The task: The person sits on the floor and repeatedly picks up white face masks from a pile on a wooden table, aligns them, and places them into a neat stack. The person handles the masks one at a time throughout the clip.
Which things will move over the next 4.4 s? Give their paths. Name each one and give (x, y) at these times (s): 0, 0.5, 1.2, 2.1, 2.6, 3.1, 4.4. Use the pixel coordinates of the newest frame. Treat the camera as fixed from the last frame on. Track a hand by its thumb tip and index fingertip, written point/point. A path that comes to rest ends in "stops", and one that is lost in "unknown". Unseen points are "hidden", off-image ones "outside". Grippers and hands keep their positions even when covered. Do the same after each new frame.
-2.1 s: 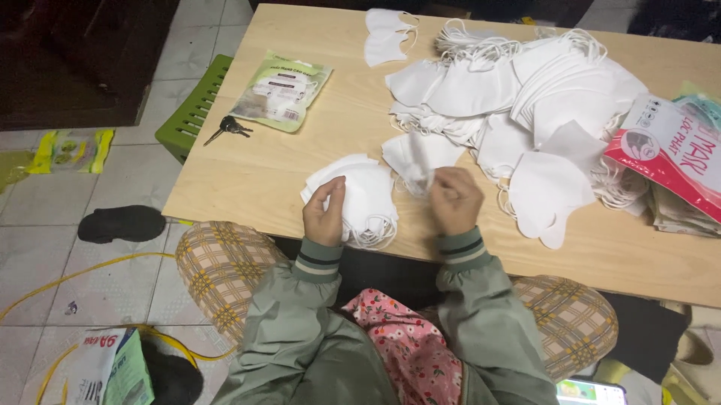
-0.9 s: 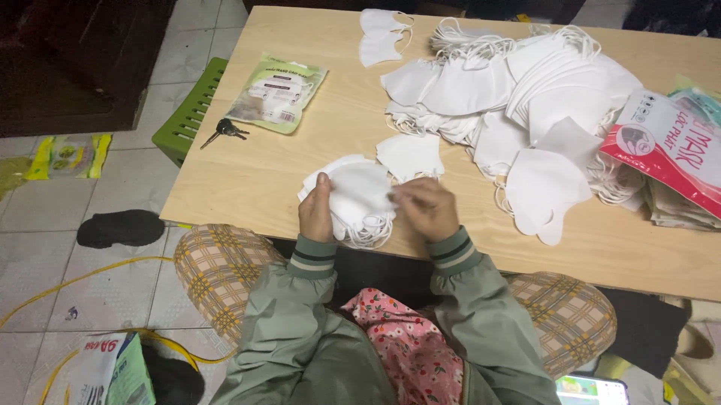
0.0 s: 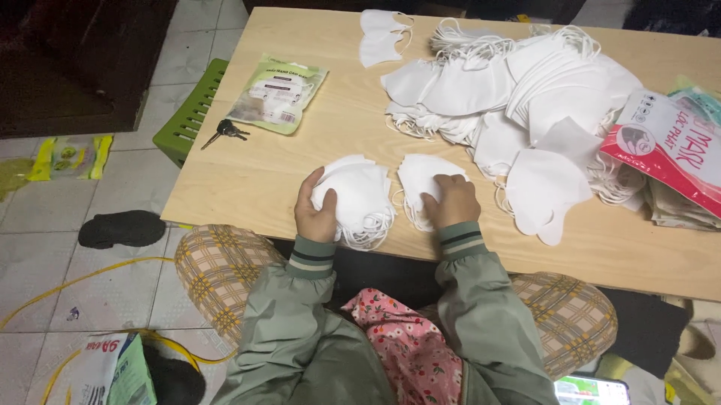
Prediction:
white face mask: (428, 180) (432, 178) (367, 192) hidden hidden hidden hidden
white face mask: hidden hidden (437, 173) (392, 187) (371, 186) hidden hidden
white face mask: hidden hidden hidden (447, 175) (433, 177) (434, 170) (439, 159)
left hand: (330, 190)/(321, 171) (331, 190)/(334, 179) (339, 188)/(336, 182) (339, 186)/(342, 171) (343, 190)/(326, 158) (339, 187)/(344, 175) (336, 186)/(338, 180)
right hand: (427, 195)/(437, 179) (443, 185)/(443, 183) (407, 193)/(405, 182) (405, 205)/(403, 200) (430, 199)/(436, 185) (443, 186)/(443, 181) (439, 180)/(441, 176)

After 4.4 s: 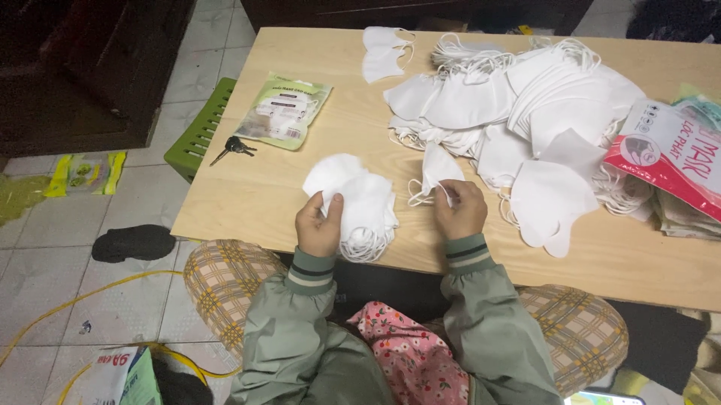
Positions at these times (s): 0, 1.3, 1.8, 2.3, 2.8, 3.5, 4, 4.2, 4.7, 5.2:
stack of white face masks: (358, 209) (371, 191) (430, 170) (436, 163) stops
small stack of white face masks: hidden (255, 184) (365, 188) (366, 181) (363, 187) (359, 186) (364, 189) (365, 191) (362, 183) (370, 186)
white face mask: hidden hidden hidden (440, 171) (391, 173) (361, 180) hidden hidden hidden hidden
white face mask: hidden hidden hidden hidden hidden (441, 172) (379, 186) (371, 182) (365, 178) hidden
white face mask: hidden hidden hidden hidden hidden hidden hidden (445, 170) (427, 193) (384, 208)
left hand: (338, 196)/(340, 191) (242, 197)/(169, 191) (346, 171)/(358, 150) (346, 171)/(336, 131) (343, 165)/(337, 150) (349, 182)/(328, 145) (347, 173)/(324, 146) (364, 182)/(334, 149) (343, 177)/(317, 139) (358, 179)/(367, 174)
right hand: (440, 189)/(442, 185) (356, 226)/(345, 196) (419, 212)/(425, 170) (447, 175)/(467, 141) (411, 179)/(419, 170) (448, 191)/(450, 176) (397, 201)/(399, 195) (387, 209)/(385, 202) (445, 193)/(452, 180) (399, 202)/(397, 195)

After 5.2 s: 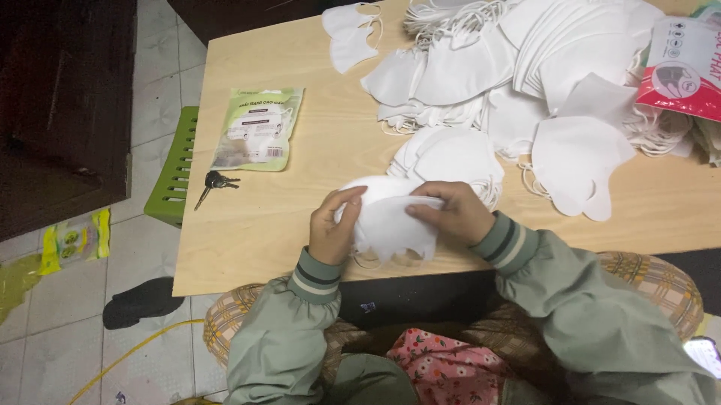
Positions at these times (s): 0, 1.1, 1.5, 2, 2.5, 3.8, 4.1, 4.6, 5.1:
small stack of white face masks: (372, 202) (362, 198) (373, 210) (361, 196) (359, 194) (364, 195) stops
white face mask: (394, 225) (362, 194) hidden hidden hidden hidden hidden hidden hidden
white face mask: (455, 160) (432, 160) (378, 203) (361, 189) hidden hidden hidden hidden hidden
white face mask: hidden hidden hidden (450, 162) (425, 172) (366, 189) hidden hidden hidden
white face mask: hidden hidden hidden hidden hidden (451, 156) (451, 155) (383, 193) (370, 193)
left hand: (357, 198)/(366, 189) (340, 195)/(353, 194) (357, 197)/(356, 194) (334, 187)/(334, 183) (340, 192)/(340, 183) (344, 194)/(349, 183) (342, 194)/(345, 181) (374, 204)/(361, 185) (337, 197)/(333, 181)
right hand: (408, 211)/(404, 204) (455, 161)/(459, 152) (402, 202)/(401, 191) (459, 179)/(461, 164) (433, 184)/(433, 174) (439, 194)/(446, 171) (447, 180)/(446, 169) (378, 226)/(372, 218) (452, 188)/(448, 175)

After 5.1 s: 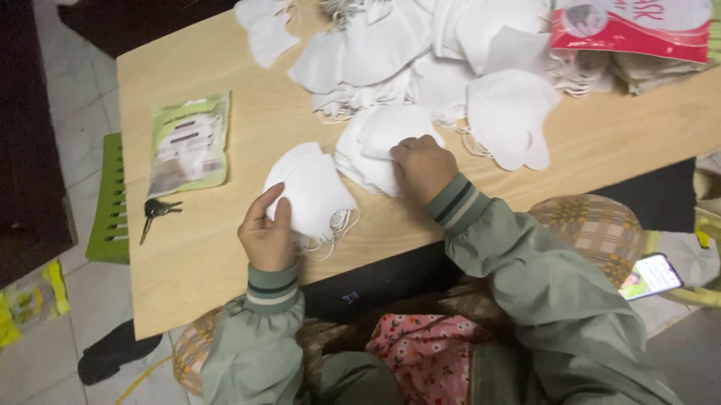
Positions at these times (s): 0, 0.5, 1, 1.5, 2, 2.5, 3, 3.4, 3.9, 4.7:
small stack of white face masks: (312, 194) (321, 168) (316, 188) (319, 190) (320, 191) (314, 199) (315, 204) (312, 202) (316, 203) (320, 199)
white face mask: (394, 132) (343, 175) (340, 192) hidden hidden hidden hidden hidden hidden hidden
white face mask: hidden hidden (396, 137) (394, 140) (337, 194) (320, 199) hidden hidden hidden hidden
white face mask: hidden hidden hidden hidden hidden (398, 135) (396, 133) (320, 195) (315, 197) hidden
white face mask: hidden hidden hidden hidden hidden hidden hidden hidden (404, 136) (327, 190)
left hand: (283, 202)/(275, 187) (303, 184)/(293, 172) (293, 194)/(284, 184) (293, 196)/(288, 188) (297, 198)/(299, 187) (290, 201)/(284, 194) (281, 199)/(278, 192) (295, 199)/(286, 184) (295, 205)/(262, 176) (299, 204)/(289, 185)
right hand: (400, 168)/(394, 156) (318, 225)/(304, 197) (409, 171)/(400, 171) (394, 168)/(386, 150) (355, 210)/(342, 186) (380, 167)/(379, 155) (402, 153)/(398, 149) (335, 224)/(333, 217) (405, 170)/(405, 157) (363, 188)/(361, 176)

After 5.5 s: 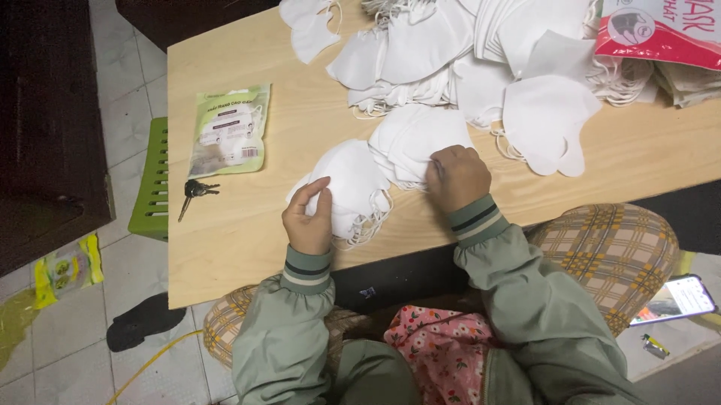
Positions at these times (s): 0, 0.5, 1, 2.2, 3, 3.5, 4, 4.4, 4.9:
white face mask: (430, 137) (358, 181) (351, 182) hidden hidden hidden hidden hidden hidden
white face mask: hidden (427, 142) (425, 138) (353, 182) hidden hidden hidden hidden hidden
white face mask: hidden hidden hidden (422, 138) (353, 181) (346, 177) hidden hidden hidden
white face mask: hidden hidden hidden hidden (423, 151) (421, 138) (341, 182) (339, 184) hidden
left hand: (325, 191)/(327, 181) (334, 189)/(330, 183) (320, 188)/(320, 183) (320, 188)/(316, 182) (327, 185)/(325, 183) (316, 186)/(311, 183) (322, 187)/(325, 186) (318, 186)/(316, 185) (294, 190)/(292, 182)
right hand: (432, 164)/(434, 161) (359, 212)/(359, 205) (421, 174)/(422, 166) (415, 174)/(418, 164) (359, 204)/(357, 196) (419, 164)/(416, 155) (344, 206)/(335, 194) (381, 174)/(380, 156) (418, 150)/(417, 145)

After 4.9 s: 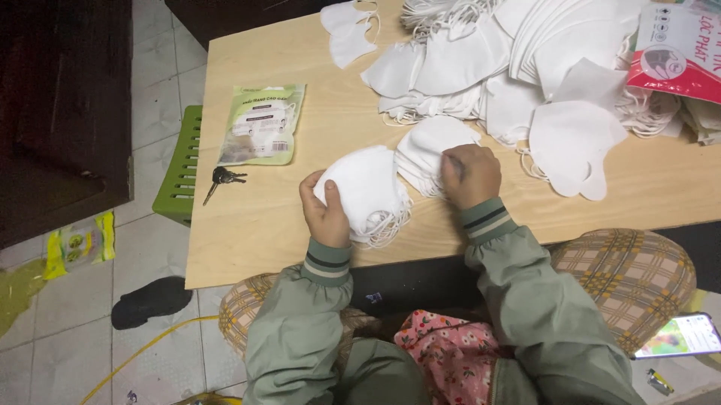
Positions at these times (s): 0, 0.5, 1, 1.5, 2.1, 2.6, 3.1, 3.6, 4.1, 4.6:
white face mask: (439, 142) (376, 181) (378, 182) hidden hidden hidden hidden hidden hidden hidden
white face mask: hidden hidden (434, 133) (434, 133) (432, 143) (377, 186) (376, 191) hidden hidden hidden
white face mask: hidden hidden hidden hidden hidden (438, 146) (439, 145) (379, 190) (380, 191) hidden
white face mask: hidden hidden hidden hidden hidden hidden hidden (440, 147) (439, 145) (381, 184)
left hand: (325, 184)/(323, 176) (360, 189)/(350, 172) (355, 183)/(346, 167) (352, 186)/(344, 169) (348, 191)/(342, 176) (352, 184)/(356, 182) (349, 192)/(349, 180) (361, 189)/(359, 184) (351, 192)/(353, 179) (355, 189)/(354, 183)
right hand: (445, 159)/(444, 154) (377, 227)/(370, 216) (395, 217)/(386, 199) (416, 195)/(407, 172) (435, 169)/(436, 161) (382, 220)/(385, 216) (440, 165)/(442, 162) (382, 222)/(383, 219) (439, 172)/(437, 168) (392, 210)/(384, 204)

